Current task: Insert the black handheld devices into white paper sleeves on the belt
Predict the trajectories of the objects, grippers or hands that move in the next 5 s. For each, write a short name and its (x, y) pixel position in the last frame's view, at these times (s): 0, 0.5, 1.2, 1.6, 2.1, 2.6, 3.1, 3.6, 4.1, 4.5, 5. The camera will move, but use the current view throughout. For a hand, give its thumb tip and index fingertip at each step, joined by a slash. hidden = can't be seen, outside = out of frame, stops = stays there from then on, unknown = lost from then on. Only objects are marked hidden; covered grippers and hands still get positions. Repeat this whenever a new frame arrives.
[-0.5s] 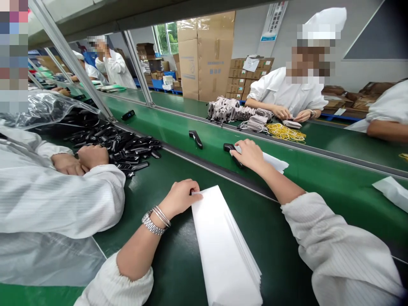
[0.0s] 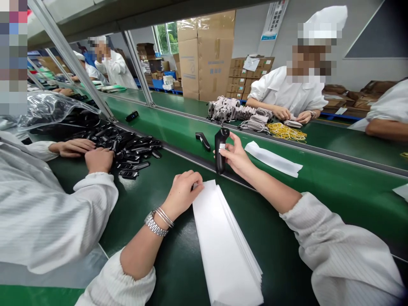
black handheld device: (221, 150) (207, 164) hidden hidden hidden hidden hidden hidden hidden hidden hidden
black handheld device: (203, 140) (203, 140) (203, 140) (227, 149) (205, 174) (174, 176) (191, 147) (220, 156) hidden hidden hidden
white paper sleeve: (223, 242) (221, 233) outside stops
white paper sleeve: hidden hidden (226, 248) (226, 248) (227, 249) (227, 249) (226, 233) (231, 237) (219, 244) (257, 164) (296, 166)
left hand: (202, 186)/(200, 188) (205, 181)/(202, 184) (204, 198)/(199, 197) (205, 196)/(199, 199) (203, 186)/(201, 196) (202, 189)/(201, 197) (204, 185)/(202, 189) (211, 190)/(208, 192) (198, 175)/(197, 180) (197, 174)/(197, 182) (203, 180)/(201, 192)
right hand: (220, 150)/(227, 133) (205, 166)/(203, 159) (233, 149)/(232, 148) (234, 154)/(231, 147) (204, 185)/(199, 175) (194, 169)/(186, 161) (193, 158)/(191, 149) (215, 155)/(229, 128) (198, 179)/(197, 187) (238, 138)/(237, 144) (223, 157)/(221, 149)

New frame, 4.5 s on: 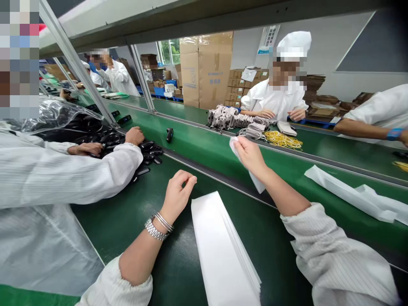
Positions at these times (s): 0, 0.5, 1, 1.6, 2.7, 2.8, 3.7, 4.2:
black handheld device: (170, 134) (170, 134) (170, 134) (170, 134) (170, 134) (170, 134) (170, 134) (228, 154)
white paper sleeve: (249, 167) (390, 203) stops
left hand: (195, 176)/(195, 184) (201, 183)/(199, 194) (202, 184)/(199, 195) (203, 185)/(200, 196) stops
right hand: (234, 143)/(233, 149) (220, 162)/(219, 153) (222, 160)/(227, 148) (222, 161)/(223, 150) (221, 162)/(222, 151) stops

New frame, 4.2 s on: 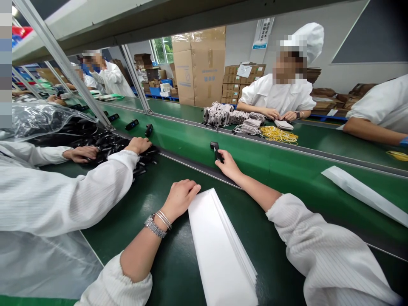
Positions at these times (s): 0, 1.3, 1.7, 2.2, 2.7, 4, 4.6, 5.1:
black handheld device: (217, 152) (210, 159) (202, 166) hidden hidden hidden hidden hidden
white paper sleeve: (219, 247) (215, 241) (215, 241) (194, 225) (245, 163) (352, 200) stops
left hand: (199, 186)/(196, 195) (196, 188)/(195, 191) (199, 188)/(198, 191) (184, 174)/(184, 179) (192, 180)/(192, 185) (197, 184)/(195, 190) stops
right hand: (217, 162)/(217, 152) (205, 163)/(218, 143) (199, 171)/(207, 150) (190, 186)/(189, 190) (230, 149)/(226, 148) (220, 160)/(222, 148) stops

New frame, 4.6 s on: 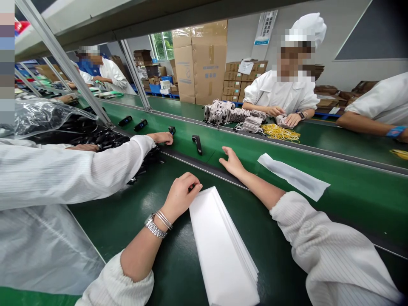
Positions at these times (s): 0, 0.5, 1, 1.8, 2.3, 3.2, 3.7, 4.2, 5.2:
black handheld device: (197, 144) (197, 144) (197, 144) (224, 151) (229, 145) (201, 157) (196, 165) hidden hidden
black handheld device: (171, 132) (171, 132) (171, 132) (171, 132) (171, 132) (171, 132) (171, 132) (171, 132) (207, 159)
white paper sleeve: (221, 246) (221, 246) (221, 246) (221, 246) (221, 246) (219, 241) (197, 234) (225, 181) (306, 178)
left hand: (200, 184)/(199, 190) (200, 184)/(199, 190) (200, 184)/(199, 190) (201, 184)/(199, 191) (197, 195)/(193, 199) (201, 186)/(197, 189) (201, 184)/(198, 187) (191, 177)/(188, 182) (201, 187)/(197, 190)
right hand: (221, 159)/(221, 148) (219, 160)/(221, 148) (219, 160)/(220, 147) (223, 160)/(224, 148) (229, 151)/(232, 140) (206, 158)/(216, 140) (197, 178)/(196, 157) (211, 151)/(211, 158) (205, 167)/(213, 142)

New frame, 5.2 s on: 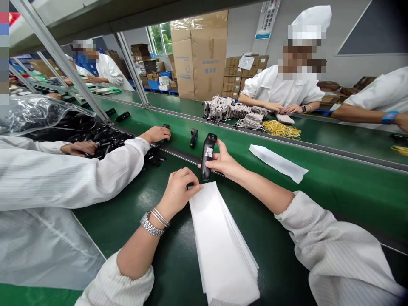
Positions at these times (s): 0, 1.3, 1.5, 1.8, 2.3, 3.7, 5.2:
black handheld device: (194, 138) (211, 140) (210, 142) (219, 148) (210, 156) hidden hidden
black handheld device: (166, 129) (166, 129) (166, 129) (166, 129) (166, 129) (211, 146) hidden
white paper sleeve: (221, 241) (400, 192) stops
white paper sleeve: hidden (220, 240) (217, 234) (217, 236) (218, 238) (396, 191) (396, 191)
white paper sleeve: hidden hidden hidden hidden hidden (216, 235) (300, 163)
left hand: (201, 184)/(197, 188) (196, 186)/(193, 186) (194, 180)/(194, 187) (198, 181)/(197, 185) (203, 184)/(202, 186) (194, 184)/(198, 186) (196, 180)/(199, 183)
right hand: (205, 164)/(213, 139) (205, 148)/(207, 148) (212, 145)/(213, 139) (211, 154)/(220, 136) (205, 163)/(217, 137) (210, 148)/(211, 140) (222, 153)/(220, 146)

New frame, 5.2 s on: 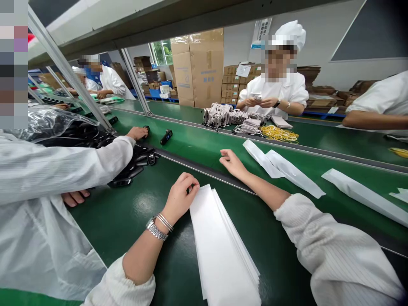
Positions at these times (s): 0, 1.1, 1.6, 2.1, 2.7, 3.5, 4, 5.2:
black handheld device: (166, 137) (166, 137) (166, 137) (166, 137) (166, 137) (166, 137) (166, 137) (224, 153)
right hand: (221, 158)/(220, 151) (221, 162)/(222, 151) (220, 162)/(223, 149) (220, 163)/(222, 150) (220, 163)/(221, 149) (220, 163)/(221, 150) (220, 163)/(221, 151) (221, 155)/(229, 141)

